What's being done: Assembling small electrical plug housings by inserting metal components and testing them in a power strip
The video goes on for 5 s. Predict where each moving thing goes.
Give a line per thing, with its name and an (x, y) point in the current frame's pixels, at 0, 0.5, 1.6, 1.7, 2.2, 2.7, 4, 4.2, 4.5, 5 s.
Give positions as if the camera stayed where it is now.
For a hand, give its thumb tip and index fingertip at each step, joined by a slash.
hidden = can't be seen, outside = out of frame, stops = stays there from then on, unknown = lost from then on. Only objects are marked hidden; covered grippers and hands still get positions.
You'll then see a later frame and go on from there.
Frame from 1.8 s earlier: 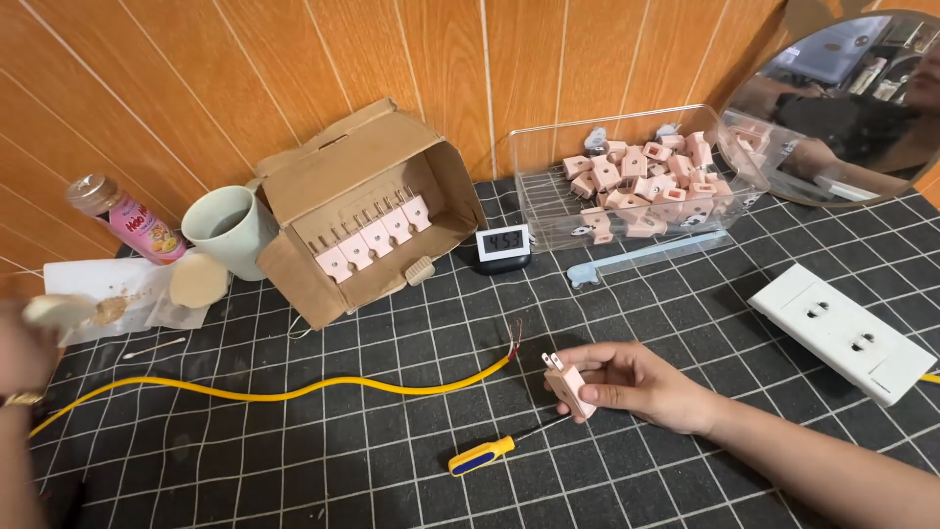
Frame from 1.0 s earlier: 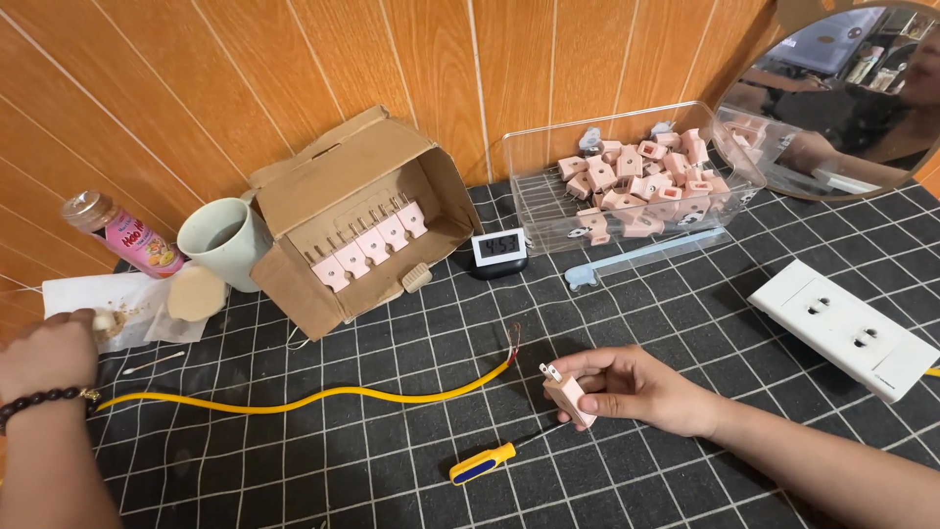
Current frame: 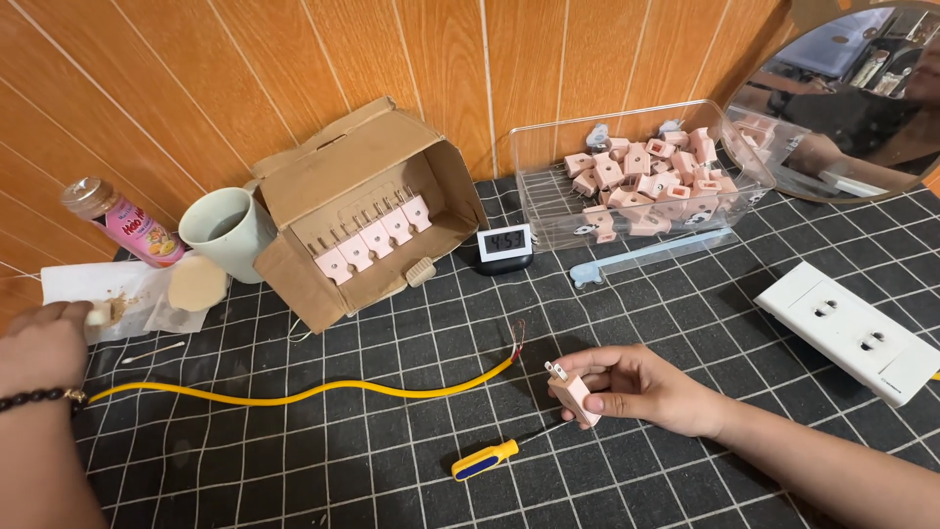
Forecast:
pale peeled fruit slice: (97, 314) (117, 290) (132, 305) stops
yellow and blue screwdriver: (488, 458) (488, 458) (488, 458) (488, 458) (488, 458) (488, 458) (524, 411) (523, 416) (507, 427) (504, 425)
pink plug housing: (574, 397) (572, 396) (576, 396) (576, 396) (578, 396) (574, 397) (604, 363) (604, 367) (598, 369) (611, 388)
left hand: (76, 330)/(91, 302) (115, 318)/(126, 306) unknown
right hand: (589, 408)/(554, 368) (588, 407)/(552, 368) (590, 405)/(555, 366) (589, 406)/(556, 366) (593, 407)/(558, 368) (589, 406)/(554, 366) (623, 363)/(584, 332) (623, 366)/(583, 334) (618, 371)/(580, 340) (622, 415)/(601, 354)

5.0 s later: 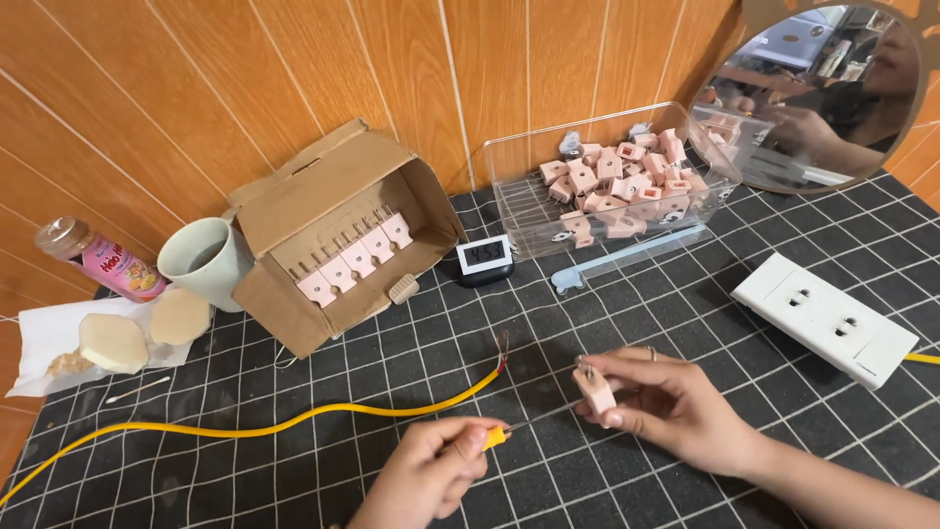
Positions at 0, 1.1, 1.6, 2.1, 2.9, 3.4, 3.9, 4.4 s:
yellow and blue screwdriver: (493, 436) (482, 429) (478, 431) (475, 434) (484, 421) (478, 432) stops
left hand: (488, 430)/(512, 430) (491, 434)/(501, 413) (480, 434)/(492, 414) (488, 435)/(498, 416) (488, 434)/(500, 425) (486, 431)/(494, 413) (485, 431)/(488, 403) (488, 430)/(498, 416)
right hand: (607, 419)/(584, 360) (606, 404)/(588, 345) (602, 408)/(580, 351) (600, 411)/(580, 354) (598, 405)/(578, 354) stops

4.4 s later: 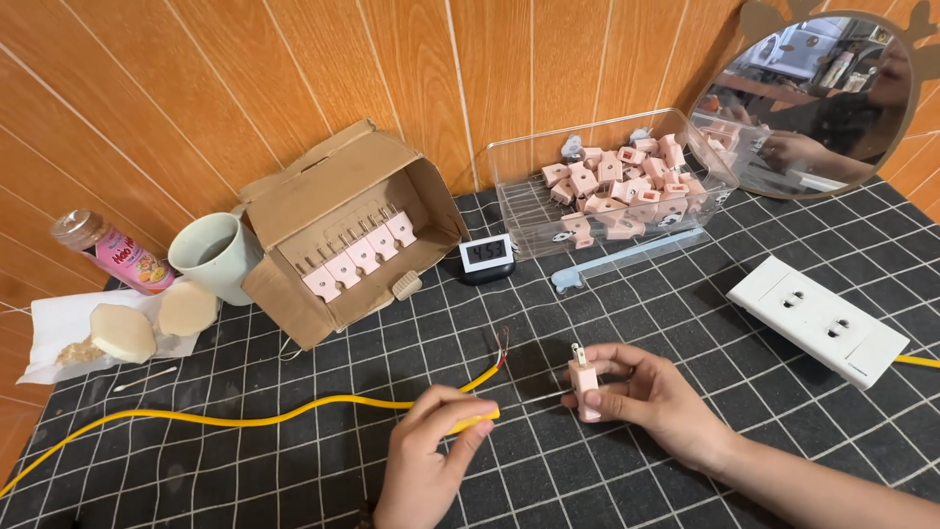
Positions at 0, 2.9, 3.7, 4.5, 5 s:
yellow and blue screwdriver: (477, 420) (496, 447) (499, 447) (459, 463) (452, 447)
pink plug housing: (585, 389) (641, 316) (614, 338) stops
pink plug cover half: hidden hidden (637, 310) (659, 296) (659, 296)
left hand: (487, 423)/(497, 409) (537, 509)/(523, 433) (489, 452)/(525, 425) (502, 456)/(455, 487) (487, 433)/(483, 478)
right hand: (590, 401)/(576, 359) (642, 306)/(616, 298) (654, 328)/(643, 308) (592, 414)/(592, 395) (605, 377)/(594, 380)

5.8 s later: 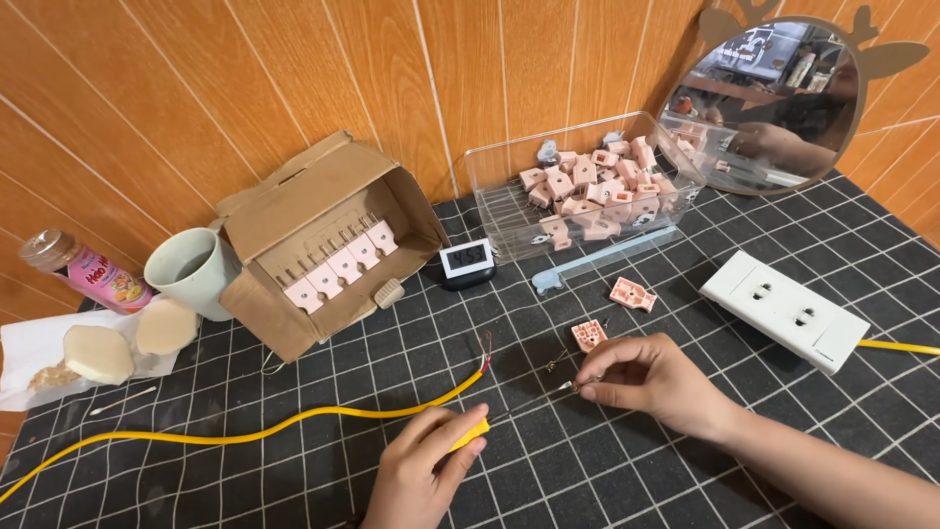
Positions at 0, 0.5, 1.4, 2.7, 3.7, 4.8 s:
yellow and blue screwdriver: (470, 435) (483, 437) (467, 443) (463, 449) (456, 450) (455, 446)
left hand: (479, 441)/(486, 405) (482, 448)/(487, 422) (471, 445)/(476, 414) (468, 436)/(480, 430) (461, 434)/(478, 436) (461, 436)/(472, 424)
right hand: (584, 397)/(579, 385) (585, 394)/(570, 385) (580, 403)/(568, 395) (580, 392)/(569, 380) (564, 410)/(559, 386) (581, 374)/(570, 359)

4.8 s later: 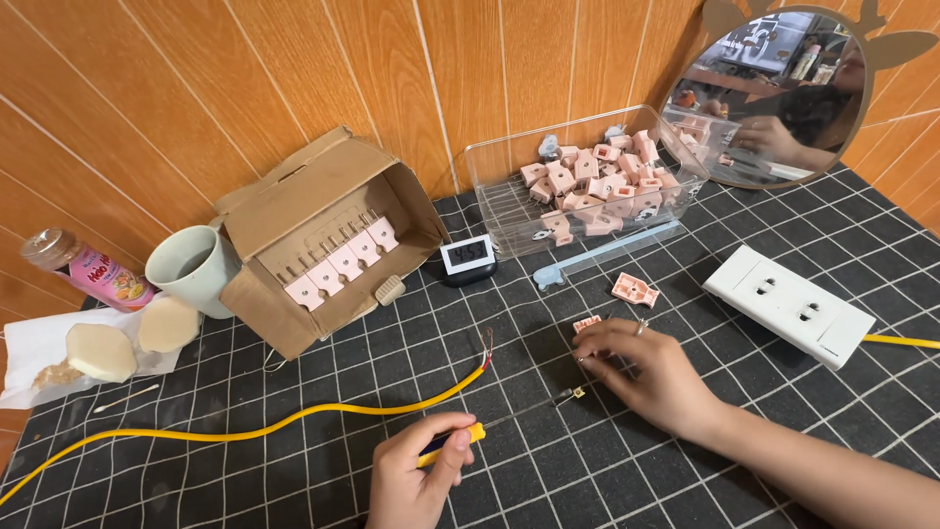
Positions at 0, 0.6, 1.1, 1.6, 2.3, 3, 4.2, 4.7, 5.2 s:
yellow and blue screwdriver: (458, 442) (469, 438) (470, 438) (473, 441) (470, 439) (475, 428) (485, 467) stops
metal plug prong: (577, 357) (577, 392) (575, 388) (574, 396) (573, 387) (572, 385) (579, 360) stops
left hand: (464, 433)/(475, 421) (481, 441)/(489, 429) (478, 442)/(487, 438) (463, 433)/(485, 435) (469, 435)/(477, 420) (476, 433)/(486, 418) unknown
right hand: (585, 370)/(574, 355) (581, 392)/(574, 393) (580, 390)/(572, 392) (583, 402)/(578, 395) (580, 393)/(574, 387) (579, 387)/(575, 384) (586, 363)/(580, 361) (584, 372)/(577, 367) (585, 373)/(580, 366)

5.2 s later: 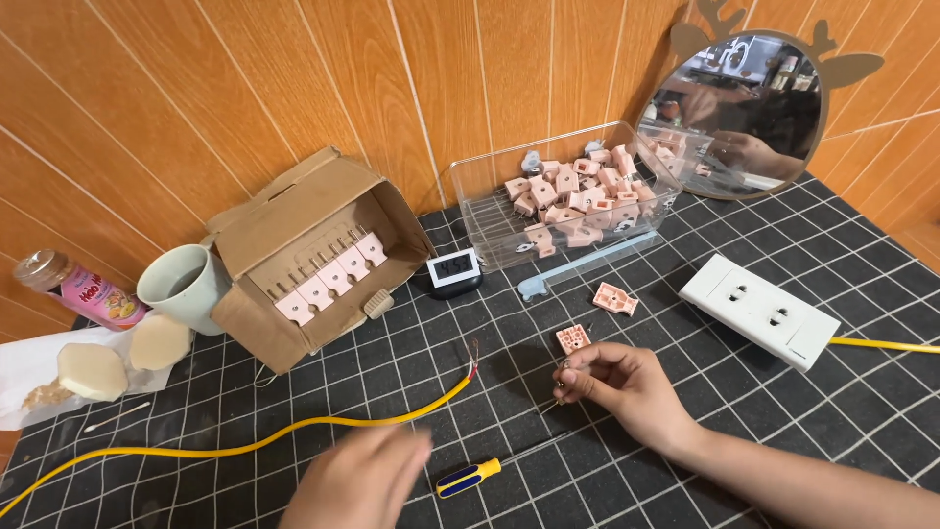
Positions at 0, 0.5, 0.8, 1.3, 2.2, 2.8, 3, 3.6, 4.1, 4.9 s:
yellow and blue screwdriver: (472, 478) (472, 478) (472, 478) (472, 478) (472, 478) (472, 478) (493, 463) (445, 419) (458, 431) (478, 433)
metal plug prong: (560, 376) (562, 373) (565, 375) (559, 387) (551, 434) (564, 372) (569, 361) (562, 383) stops
yellow cable with stripped end: (261, 442) (261, 450) (266, 451) (267, 472) (288, 466) (306, 459) (317, 454) (312, 468) stops
left hand: (431, 439)/(431, 431) (447, 411)/(447, 395) (447, 427)/(457, 396) (470, 434)/(481, 409) (505, 468)/(525, 453) (516, 472)/(508, 469) (480, 465)/(482, 452) (448, 417)/(456, 404) (462, 428)/(469, 413) (479, 452)/(475, 410)
right hand: (567, 381)/(562, 374) (568, 372)/(561, 371) (571, 374)/(565, 372) (563, 392)/(553, 387) (556, 431)/(548, 430) (574, 369)/(559, 366) (577, 355)/(562, 352) (567, 373)/(563, 375) (566, 381)/(561, 380) (564, 385)/(562, 387)

